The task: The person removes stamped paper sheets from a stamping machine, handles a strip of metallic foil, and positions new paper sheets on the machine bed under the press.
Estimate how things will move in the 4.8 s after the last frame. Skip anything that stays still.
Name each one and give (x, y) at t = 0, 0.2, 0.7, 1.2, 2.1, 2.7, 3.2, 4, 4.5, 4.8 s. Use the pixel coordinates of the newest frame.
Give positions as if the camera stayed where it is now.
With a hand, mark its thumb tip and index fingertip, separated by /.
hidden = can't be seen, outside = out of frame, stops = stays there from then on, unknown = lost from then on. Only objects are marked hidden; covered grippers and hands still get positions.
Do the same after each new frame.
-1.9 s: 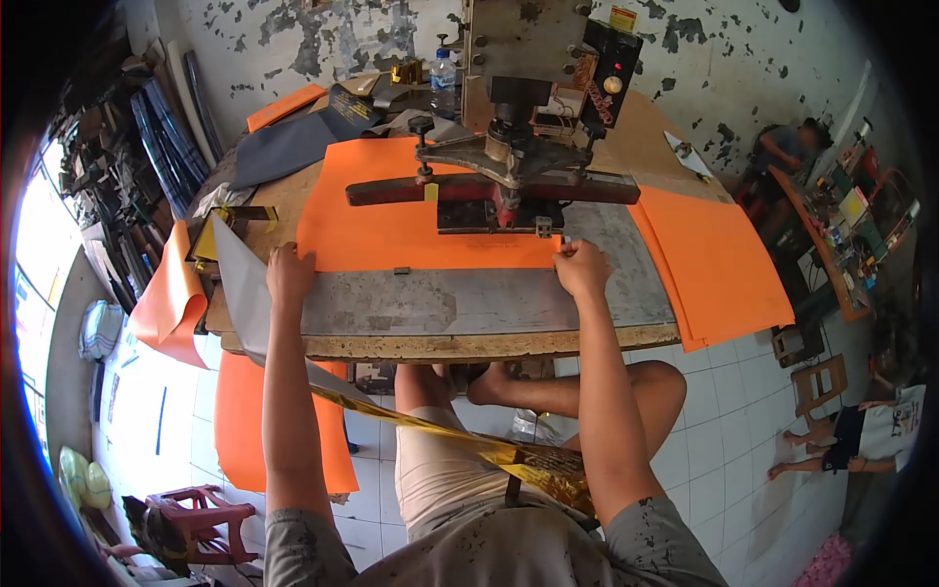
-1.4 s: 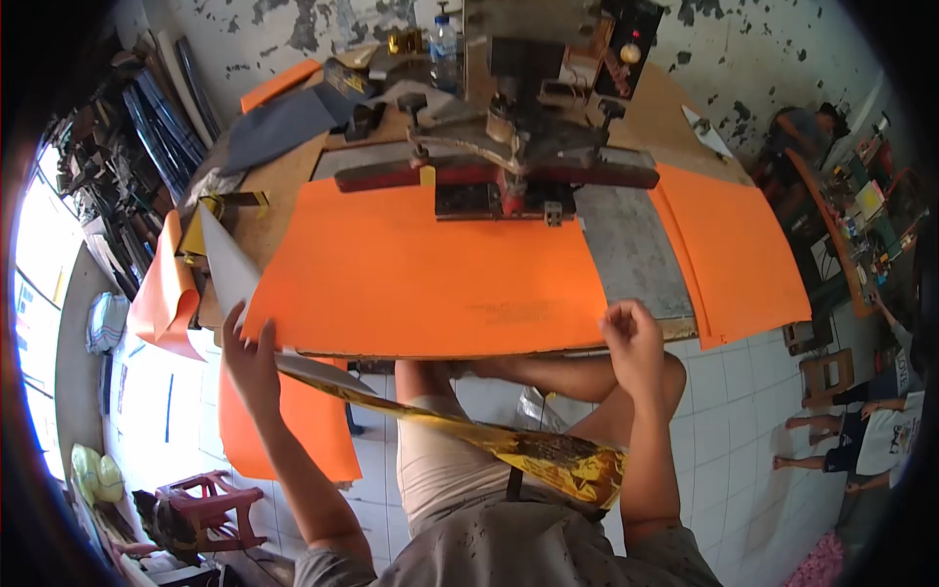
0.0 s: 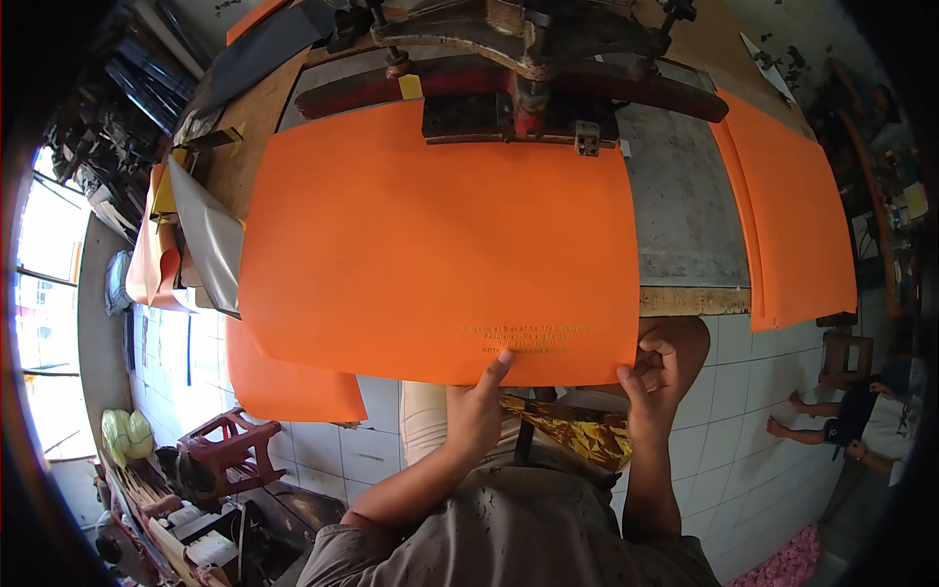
orange paper sheet: (440, 242) (439, 242) (433, 245) (431, 244) (591, 319) (796, 210) stops
orange paper sheet: (291, 387) (291, 387) (291, 387) (291, 387) (291, 387) (291, 387) (291, 387) (250, 371) (209, 525) (248, 421)
gold metallic foil strip: (536, 415) (536, 415) (536, 415) (536, 415) (536, 415) (536, 415) (536, 415) (358, 364) (450, 396) (450, 396)
left hand: (501, 353)/(503, 342) (483, 354)/(470, 333) (448, 348)/(449, 331) (448, 352)/(452, 334) (427, 412)/(424, 383) (729, 359)/(722, 288) (328, 384)/(319, 378) (268, 387)/(272, 386) (326, 443)/(282, 453) (218, 410)/(213, 391)
right hand: (623, 366)/(642, 342) (621, 365)/(640, 342) (629, 368)/(641, 338) (633, 344)/(639, 312) (787, 411)/(791, 368) (873, 273)/(886, 257) (817, 259)/(829, 249) (425, 457)/(417, 419) (266, 488)/(232, 467) (371, 300)/(360, 277)

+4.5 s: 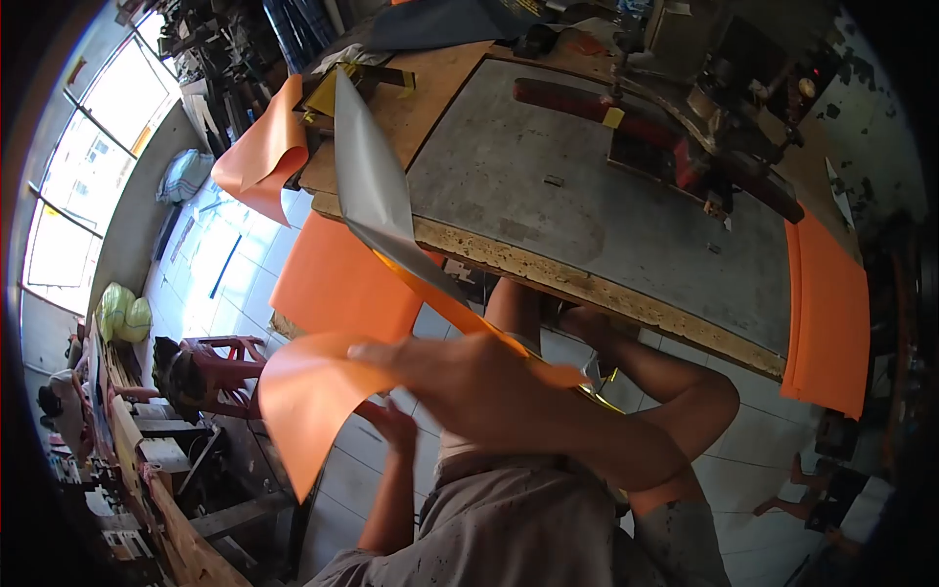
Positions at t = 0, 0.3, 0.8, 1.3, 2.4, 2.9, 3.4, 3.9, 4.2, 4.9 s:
orange paper sheet: (323, 393) (520, 278) (622, 515) (590, 526) (565, 548) (564, 549) (565, 551) (561, 554) (566, 555) (593, 539)
left hand: (395, 385)/(339, 380) (283, 313)/(282, 295) (281, 383)/(302, 366) (481, 451)/(503, 466) (592, 530)/(631, 509) (599, 524)/(638, 505) (628, 536)/(656, 528) (610, 529)/(633, 520) (614, 524)/(642, 514) (642, 474)/(653, 465)
right hand: (397, 379)/(366, 345) (635, 229)/(604, 219) (715, 551)/(702, 538) (702, 572)/(689, 578) outside outside outside outside outside outside

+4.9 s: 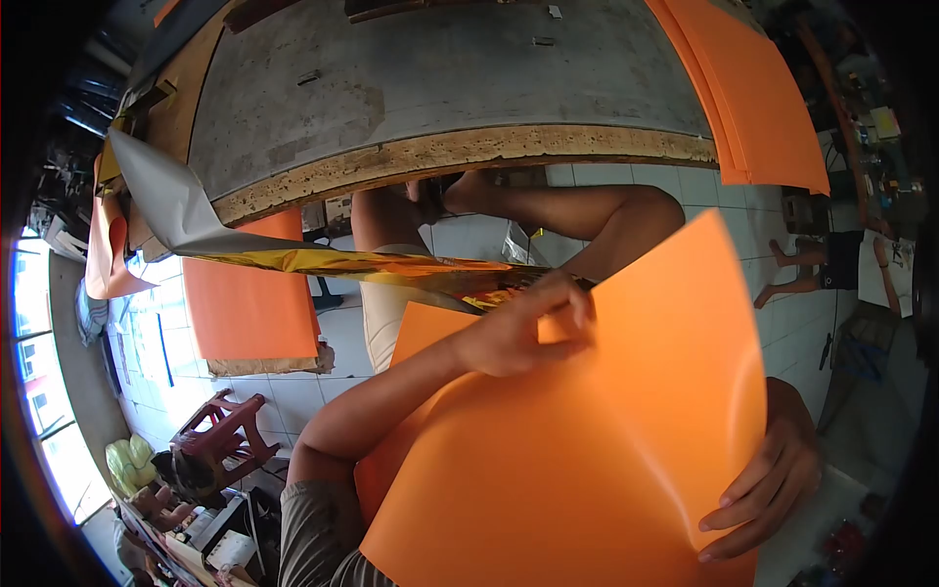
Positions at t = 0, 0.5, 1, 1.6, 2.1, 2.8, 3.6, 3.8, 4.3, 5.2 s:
orange paper sheet: (558, 448) (546, 437) (531, 505) (502, 408) (436, 192) (386, 56) (346, 42) (340, 34) (321, 16) (328, 8)
left hand: (578, 348)/(586, 332) (560, 324)/(577, 268) (517, 496)/(572, 457) (338, 506)/(381, 468) (192, 163)/(200, 150) (212, 29)/(212, 33) (210, 4)/(213, 4) (207, 21)/(195, 21) (274, 103)/(266, 73) (278, 104)/(276, 76)
right hand: (749, 525)/(720, 545) (739, 516)/(718, 528) (741, 493)/(728, 509) (824, 319)/(837, 274) (685, 109)/(679, 70) outside outside outside (565, 56)/(556, 12) (561, 54)/(561, 15)

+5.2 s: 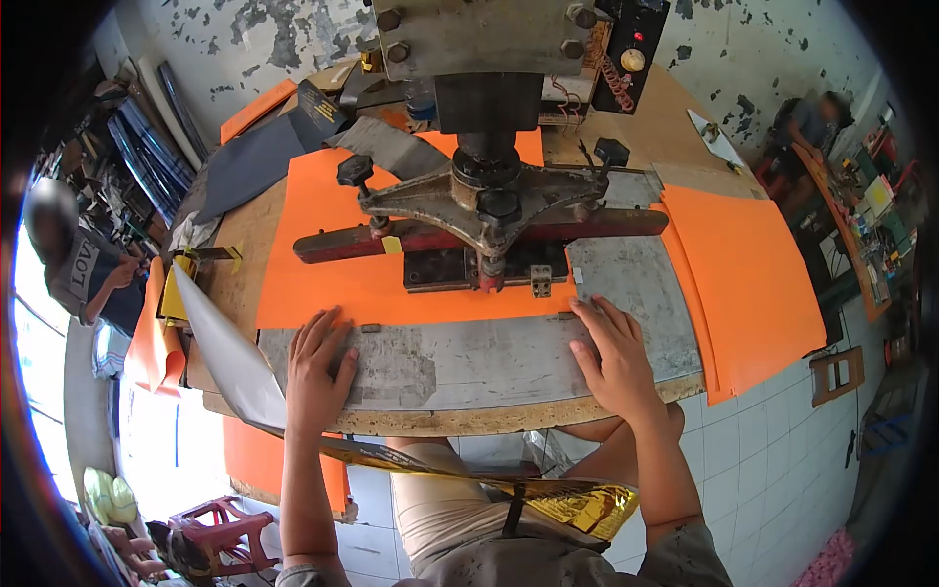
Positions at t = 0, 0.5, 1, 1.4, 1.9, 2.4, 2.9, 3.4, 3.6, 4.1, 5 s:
left hand: (349, 354)/(346, 325) (351, 354)/(348, 325) (350, 358)/(345, 329) (342, 359)/(341, 343) (336, 358)/(332, 351) (239, 324)/(238, 323) (380, 110)/(389, 107) (422, 129)/(429, 134) (425, 132)/(430, 137) (413, 136)/(420, 121) (182, 222)/(189, 215)
right hand: (576, 344)/(580, 305) (577, 344)/(581, 306) (578, 350)/(582, 312) (591, 359)/(595, 328) (596, 353)/(596, 331) (595, 355)/(595, 339) (602, 346)/(598, 338) stops

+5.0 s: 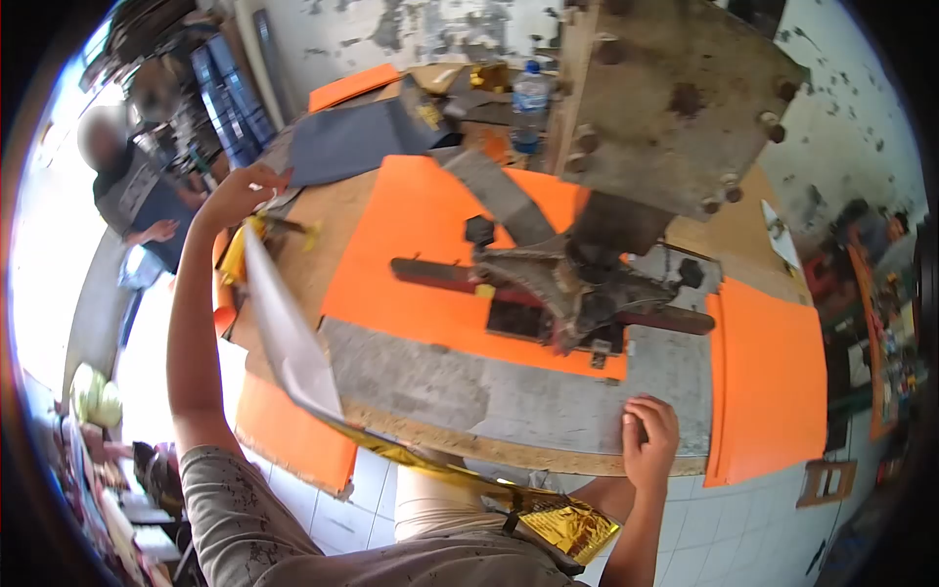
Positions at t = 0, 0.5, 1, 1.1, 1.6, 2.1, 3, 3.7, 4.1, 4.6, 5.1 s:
orange paper sheet: (455, 293) (455, 293) (455, 293) (455, 293) (455, 293) (455, 293) (455, 293) (469, 291) (459, 254) stops
gold metallic foil strip: (411, 458) (411, 458) (411, 458) (411, 458) (423, 473) (452, 475) (472, 478) (474, 451) (484, 482) (511, 390) (505, 339)
left hand: (270, 195)/(278, 188) (194, 272)/(199, 275) (197, 314)/(194, 302) (234, 393)/(236, 392) (368, 462)/(378, 454) (371, 499)/(372, 482) (408, 451)/(408, 428) (536, 414)/(533, 367) (353, 391)/(345, 371) (365, 340)/(363, 301) (377, 312)/(374, 277)
right hand: (631, 417)/(632, 410) (625, 422)/(626, 417) (626, 435)/(626, 430) (590, 484)/(594, 480) (540, 525)/(551, 513) outside (662, 580)/(675, 572) outside (698, 565)/(702, 562) (755, 440)/(760, 448) (742, 340)/(749, 349)

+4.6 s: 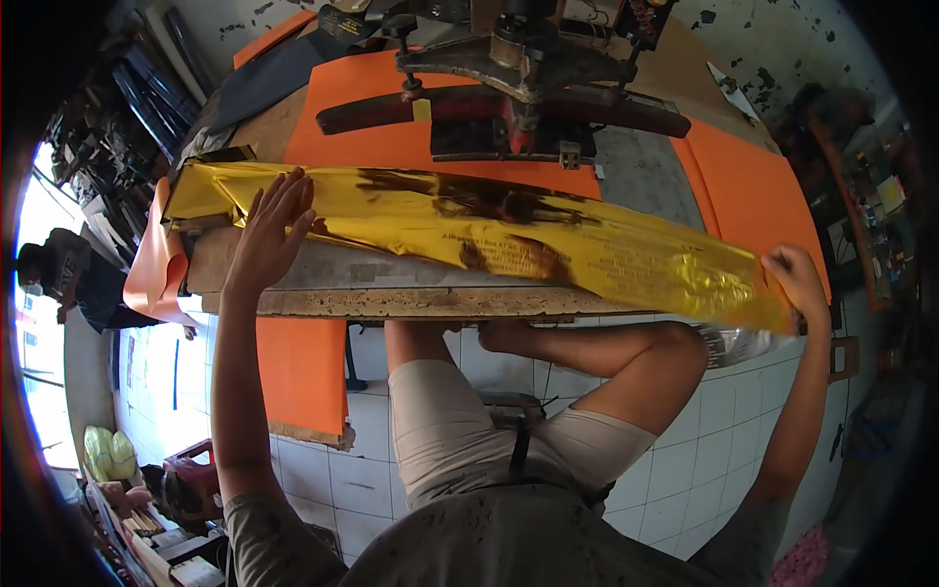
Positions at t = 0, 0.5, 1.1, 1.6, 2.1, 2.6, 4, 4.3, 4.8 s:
gold metallic foil strip: (477, 225) (461, 187) (466, 190) (469, 190) (472, 175) (472, 175) (456, 185) (458, 190) (474, 293)
left hand: (308, 213)/(302, 177) (319, 186)/(312, 159) (320, 179)/(314, 152) (320, 179)/(313, 153) (330, 265)/(309, 216) (408, 325)/(371, 298) (411, 339)/(378, 303) (420, 349)/(384, 312) (590, 412)/(583, 333)
right hand: (765, 260)/(773, 271) (718, 166)/(728, 176) (716, 162)/(723, 171) (715, 162)/(723, 169) (684, 214)/(697, 193) (616, 247)/(626, 214) (604, 234)/(611, 196) (624, 245)/(633, 206) (601, 423)/(619, 372)

